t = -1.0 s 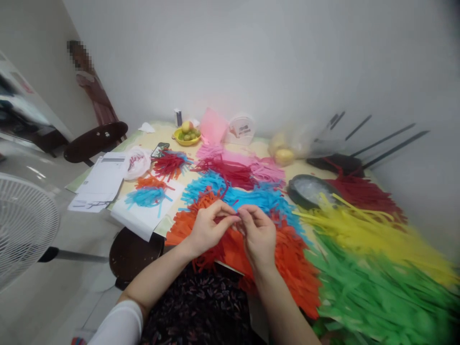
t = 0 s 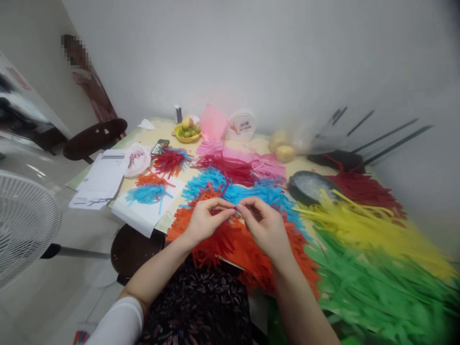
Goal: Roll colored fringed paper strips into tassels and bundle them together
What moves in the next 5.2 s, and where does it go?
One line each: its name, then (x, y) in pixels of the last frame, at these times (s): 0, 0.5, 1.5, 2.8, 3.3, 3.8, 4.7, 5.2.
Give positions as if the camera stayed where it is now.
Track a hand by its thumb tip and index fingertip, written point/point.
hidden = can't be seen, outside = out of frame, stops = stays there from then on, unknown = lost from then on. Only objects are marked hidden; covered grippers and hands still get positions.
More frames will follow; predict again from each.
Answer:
dark red paper tassel: (219, 213) (207, 220) (154, 195) (145, 187) stops
left hand: (238, 211)/(235, 210) (214, 200)/(213, 201) (164, 189)/(165, 189) (237, 156)/(237, 156) (237, 159)/(236, 159) (234, 158)/(237, 158) (235, 161)/(237, 159) (240, 158)/(237, 159)
right hand: (238, 205)/(238, 210) (250, 203)/(246, 207) (238, 207)/(236, 208) (242, 165)/(244, 161) (247, 161)/(249, 160) stops

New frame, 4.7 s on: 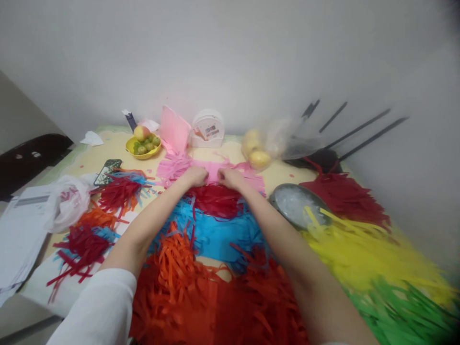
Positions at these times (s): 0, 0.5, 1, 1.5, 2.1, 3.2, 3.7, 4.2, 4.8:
pink fringed paper strip: (212, 173) (212, 172) (213, 174) (177, 149) (163, 188) (192, 287) (202, 307) (194, 329) (205, 322)
left hand: (204, 183)/(206, 179) (209, 179)/(206, 178) (205, 172)/(206, 172) (151, 124)/(152, 121) (147, 213)/(150, 210) (141, 327)/(161, 313) outside outside outside
right hand: (216, 180)/(219, 178) (216, 180)/(219, 178) (217, 175)/(216, 177) (206, 177)/(208, 171) (165, 269)/(154, 241) outside/(197, 300) outside outside outside

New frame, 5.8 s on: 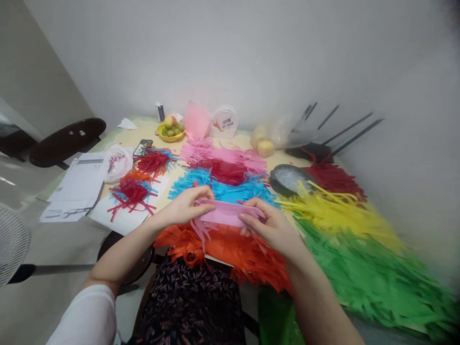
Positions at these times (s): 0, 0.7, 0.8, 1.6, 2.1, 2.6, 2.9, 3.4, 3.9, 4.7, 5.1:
pink fringed paper strip: (226, 214) (221, 209) (221, 209) (225, 209) (228, 208) (226, 209) (226, 211) (229, 210) (224, 215) (230, 215) (227, 198)
left hand: (217, 207)/(212, 207) (202, 206)/(202, 209) (204, 204)/(204, 209) (213, 204)/(209, 202) (209, 205)/(216, 214) (213, 209)/(215, 203) (216, 210)/(216, 209) (216, 208)/(222, 212) (220, 218)/(222, 220) (226, 202)/(232, 203) (212, 178)/(215, 178)
right hand: (238, 214)/(242, 216) (239, 217)/(236, 223) (242, 214)/(234, 219) (242, 211)/(239, 209) (247, 212)/(246, 217) (240, 212)/(236, 208) (238, 213)/(235, 211) (242, 213)/(235, 215) (236, 232)/(221, 227) (229, 204)/(222, 205) (257, 176)/(251, 173)

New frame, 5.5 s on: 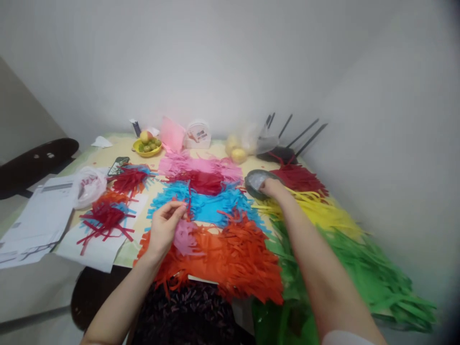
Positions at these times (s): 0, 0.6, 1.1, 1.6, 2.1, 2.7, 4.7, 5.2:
pink fringed paper strip: (184, 235) (190, 235) (187, 248) (188, 252) (192, 251) (189, 245) (128, 186) (128, 186)
left hand: (186, 207)/(186, 210) (192, 215)/(194, 217) (189, 233)/(191, 235) (191, 236)/(186, 235) (194, 241)/(188, 241) (188, 232)/(187, 232) (100, 176)/(102, 175) (131, 152)/(126, 156)

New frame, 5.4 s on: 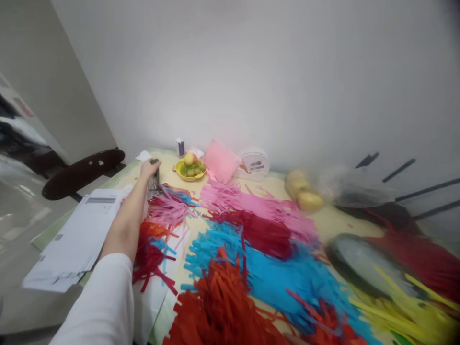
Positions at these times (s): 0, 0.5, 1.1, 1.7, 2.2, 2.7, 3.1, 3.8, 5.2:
smartphone: (154, 177) (175, 284) outside outside outside outside outside outside outside
left hand: (161, 156)/(158, 156) (152, 225)/(188, 212) (199, 286)/(244, 278) outside/(231, 302) outside/(243, 314) outside/(243, 319) outside/(242, 316) outside/(238, 309) outside/(265, 330)

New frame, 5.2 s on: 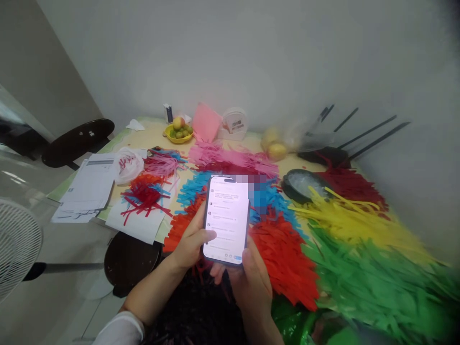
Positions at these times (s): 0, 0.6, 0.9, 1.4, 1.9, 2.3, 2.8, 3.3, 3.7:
left hand: (219, 233)/(220, 198) (219, 235)/(224, 203) (215, 237)/(219, 202) (209, 225)/(221, 202) (212, 224)/(223, 201) (214, 224)/(224, 201) (215, 225)/(223, 200) (213, 222)/(221, 199) (214, 217)/(220, 202)

